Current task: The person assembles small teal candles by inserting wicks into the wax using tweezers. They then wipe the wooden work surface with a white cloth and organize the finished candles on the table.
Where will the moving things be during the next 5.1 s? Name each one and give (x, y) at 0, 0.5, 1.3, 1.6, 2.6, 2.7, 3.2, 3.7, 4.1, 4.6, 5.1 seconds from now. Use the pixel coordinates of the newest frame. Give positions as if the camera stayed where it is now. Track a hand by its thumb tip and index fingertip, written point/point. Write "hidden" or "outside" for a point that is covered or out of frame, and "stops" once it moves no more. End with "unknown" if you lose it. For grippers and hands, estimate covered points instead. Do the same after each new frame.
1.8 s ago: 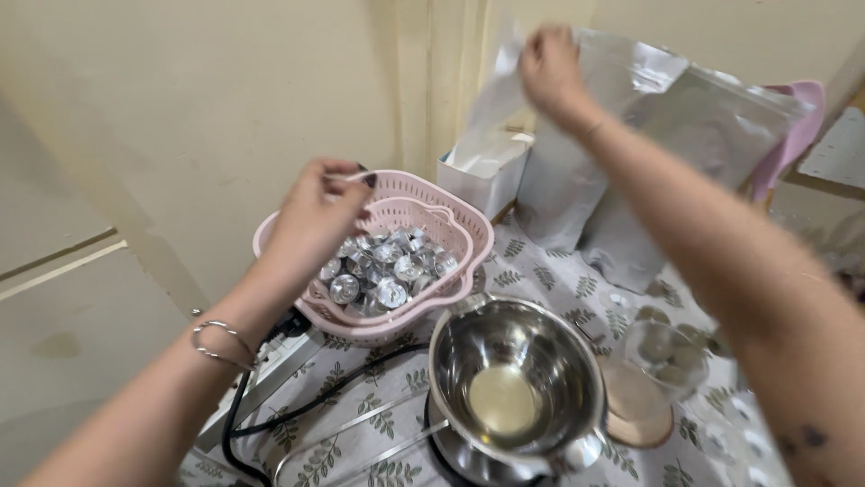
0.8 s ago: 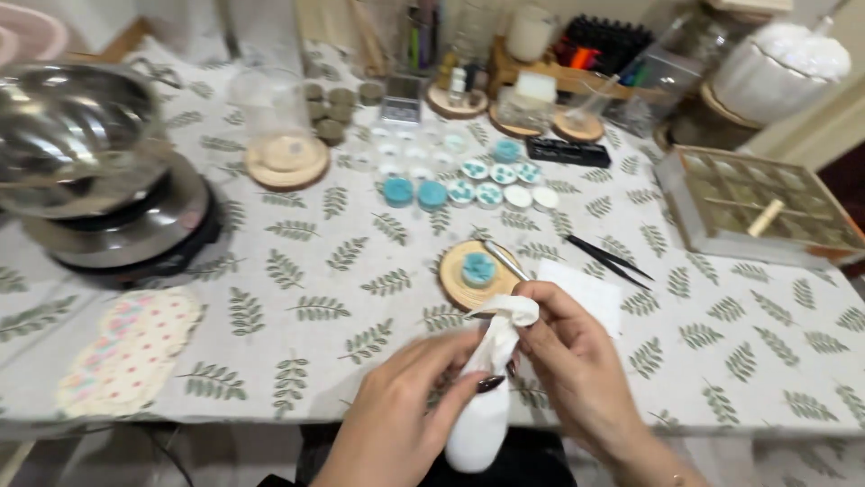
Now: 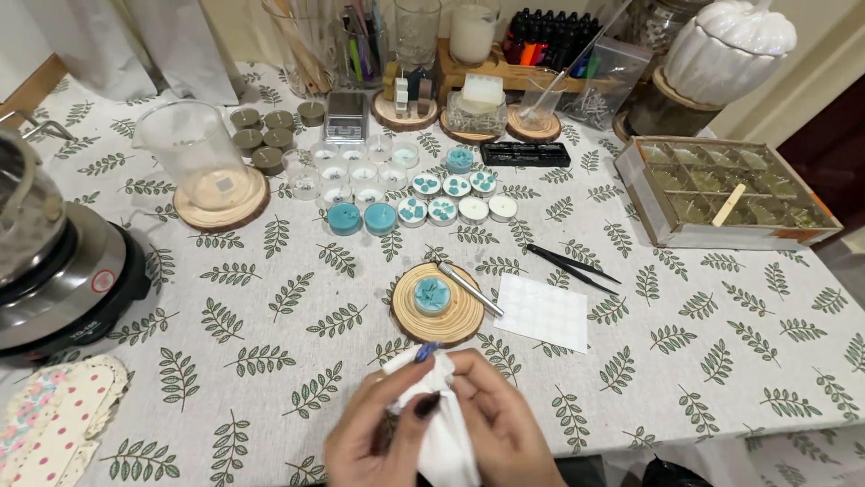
white tissue cloth: (441, 419) (332, 385) (335, 367) (326, 365) (320, 252) (349, 245) (363, 280) (347, 265) (353, 252) (344, 251) (380, 243)
teal flower-topped tealight candle: (431, 295) (432, 298) (448, 156) (435, 155) (428, 157) stops
silver craft knife: (469, 288) (469, 288) (469, 288) (469, 288) (455, 278) (451, 270) (441, 251) (434, 246) (429, 252) (435, 256) (475, 250)
left hand: (431, 397)/(424, 359) (300, 343)/(311, 340) (300, 342)/(323, 335) (292, 343)/(313, 334) (335, 284)/(355, 241) (367, 280)/(375, 243) (429, 350)/(393, 267) (391, 310)/(373, 262) (372, 281)/(379, 251) (364, 280)/(371, 248) (409, 270)/(408, 253)
right hand: (444, 404)/(430, 379) (438, 337)/(437, 273) (445, 168)/(450, 144) (434, 163)/(445, 141) (457, 292)/(458, 268) (459, 282)/(460, 268) (456, 254)/(450, 241) (450, 255)/(433, 236) (451, 258)/(431, 241) (457, 258)/(438, 245) (494, 259)/(475, 245)

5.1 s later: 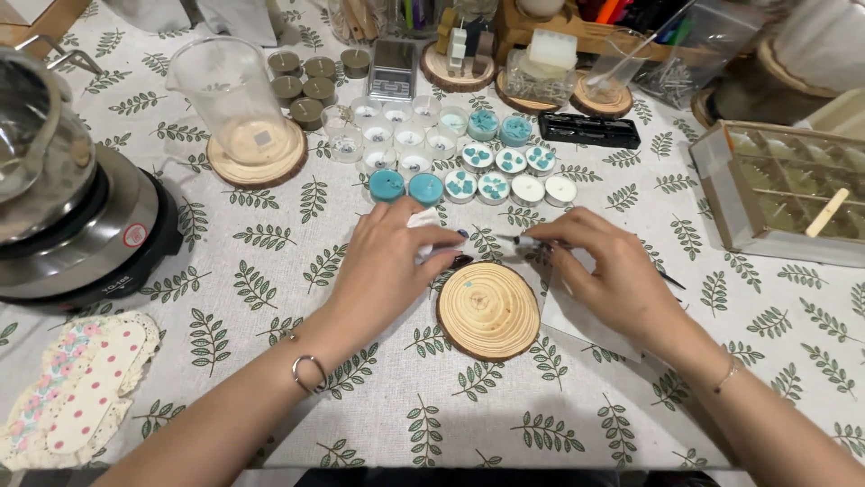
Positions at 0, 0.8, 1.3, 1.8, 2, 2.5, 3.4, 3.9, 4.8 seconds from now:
white tissue cloth: (423, 223) (356, 205) (406, 167) (459, 127) (420, 237) (427, 269) (430, 268) (428, 233) (396, 141)
silver craft knife: (527, 241) (531, 268) (538, 268) (529, 276) (506, 290) (496, 288) (509, 282) (526, 250) (546, 172)
round wood slice coaster: (488, 311) (488, 311) (488, 311) (488, 311) (488, 311) (485, 313) (487, 315) (494, 277) (452, 165)
left hand: (453, 259)/(453, 239) (448, 238)/(441, 227) (495, 169)/(491, 161) (482, 186)/(484, 165) (473, 320)/(464, 236) (473, 373)/(462, 265) (486, 380)/(460, 264) (491, 343)/(464, 217) (428, 138)/(431, 121)
right hand: (552, 257)/(530, 237) (565, 285)/(545, 262) (567, 282)/(543, 262) (556, 288)/(537, 268) (540, 303)/(520, 279) (530, 305)/(512, 276) (541, 298)/(522, 276) (554, 269)/(529, 252) (567, 192)/(546, 169)

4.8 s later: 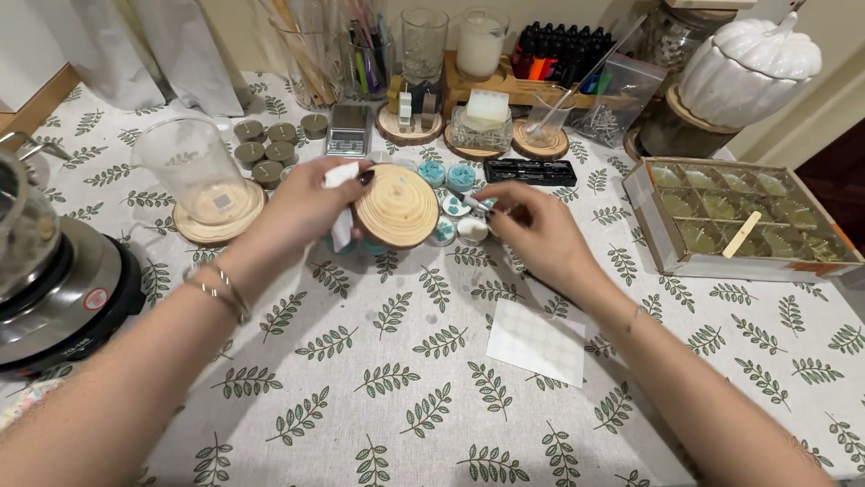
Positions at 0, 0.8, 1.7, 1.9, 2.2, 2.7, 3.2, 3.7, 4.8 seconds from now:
white tissue cloth: (341, 189) (405, 150) (348, 129) (325, 140) (314, 162) (348, 251) (378, 269) (371, 271) (386, 284)
silver craft knife: (478, 206) (463, 186) (475, 211) (469, 228) (475, 235) (514, 217) (505, 87) (536, 144) outside
round wood slice coaster: (396, 206) (411, 206) (374, 189) (356, 201) (348, 221) (382, 310) (426, 305) (418, 303) (434, 285)
left hand: (367, 185)/(373, 170) (412, 172)/(424, 159) (363, 154)/(366, 134) (346, 162)/(358, 148) (328, 183)/(341, 167) (378, 268)/(391, 248) (402, 278)/(416, 260) (393, 275)/(406, 255) (405, 288)/(416, 270)
right hand: (495, 222)/(478, 203) (479, 190)/(463, 179) (487, 225)/(474, 206) (490, 250)/(480, 227) (488, 261)/(478, 239) (531, 234)/(521, 212) (542, 102)/(532, 90) (561, 143)/(551, 142) outside

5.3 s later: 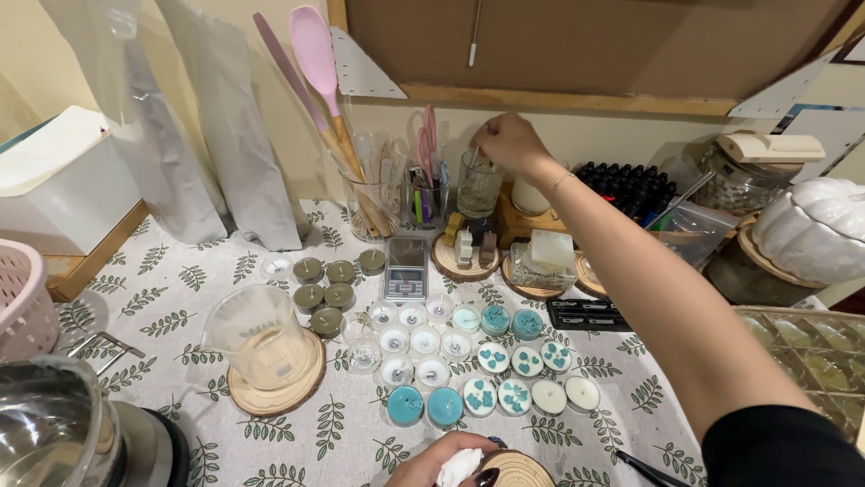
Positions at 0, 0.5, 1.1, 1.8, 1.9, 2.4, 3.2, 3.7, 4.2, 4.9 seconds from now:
white tissue cloth: (459, 467) (455, 473) outside (458, 481) (457, 482) (461, 484) outside outside outside outside
silver craft knife: (474, 157) (476, 170) (476, 170) (475, 161) (474, 158) (455, 146) hidden hidden hidden hidden
round wood slice coaster: (514, 472) outside outside outside outside outside outside outside outside outside
black plastic tool tray: (587, 315) (587, 315) (591, 326) (589, 328) (589, 328) (589, 328) (589, 328) (601, 329) stops
left hand: (482, 477)/(491, 448) (481, 484)/(490, 457) outside/(494, 470) outside/(493, 467) outside/(495, 467) outside/(494, 468) outside/(487, 473) outside/(487, 476) outside outside
right hand: (479, 138)/(476, 148) (539, 190)/(536, 166) (625, 353)/(606, 305) (478, 157)/(484, 147) (481, 142)/(478, 142) (459, 134)/(458, 131) (646, 331)/(634, 303) (642, 361)/(633, 309) (639, 359)/(630, 316) (635, 361)/(626, 320)

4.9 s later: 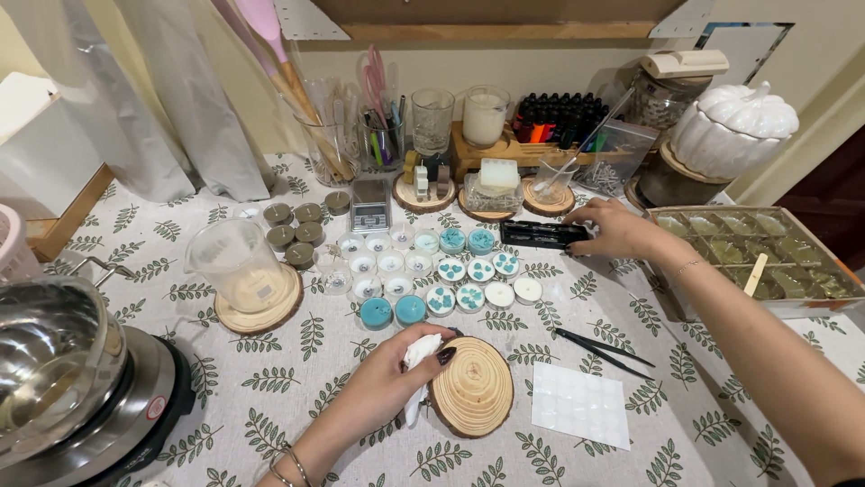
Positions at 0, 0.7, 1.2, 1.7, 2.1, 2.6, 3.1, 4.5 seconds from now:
round wood slice coaster: (470, 386) (467, 384) (471, 389) (473, 383) (472, 380) (470, 378) (468, 387) (445, 349)
black plastic tool tray: (546, 235) (555, 241) (568, 241) (472, 222) (353, 181) (352, 165) (358, 178) (320, 166)
silver foil pouch: (203, 92) (203, 92) (203, 92) (203, 92) (203, 92) (203, 92) (203, 92) (172, 82)
left hand: (444, 361)/(451, 343) (440, 360)/(448, 337) (439, 365)/(448, 341) (437, 361)/(446, 338) (434, 355)/(442, 335) (430, 349)/(438, 328) (432, 361)/(430, 337) (224, 107)/(193, 103)
right hand: (573, 254)/(567, 223) (579, 262)/(583, 236) (598, 262)/(599, 236) (505, 243)/(507, 208) (384, 194)/(388, 169) (381, 178)/(385, 151) (391, 194)/(394, 166) (342, 186)/(364, 167)

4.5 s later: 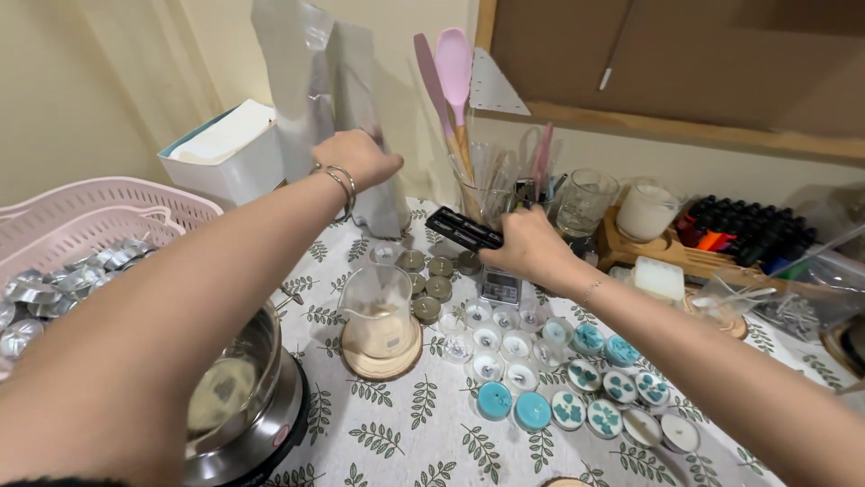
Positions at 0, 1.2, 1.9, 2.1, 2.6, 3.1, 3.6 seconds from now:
black plastic tool tray: (468, 231) (439, 219) (481, 223) (479, 222) (496, 230) (477, 220) (415, 212)
silver foil pouch: (365, 135) (349, 127) (375, 131) (381, 97) (391, 104) (311, 120) (341, 131)
left hand: (400, 163)/(374, 153) (379, 142)/(334, 134) (351, 58)/(359, 43) (351, 64)/(359, 49) (341, 59)/(344, 44) (335, 57)/(336, 43) (351, 61)/(348, 51)
right hand: (485, 256)/(510, 241) (455, 245)/(480, 235) (499, 253)/(525, 232) (500, 251)/(526, 231) (516, 254)/(539, 232) (500, 250)/(525, 231) (433, 235)/(446, 227)

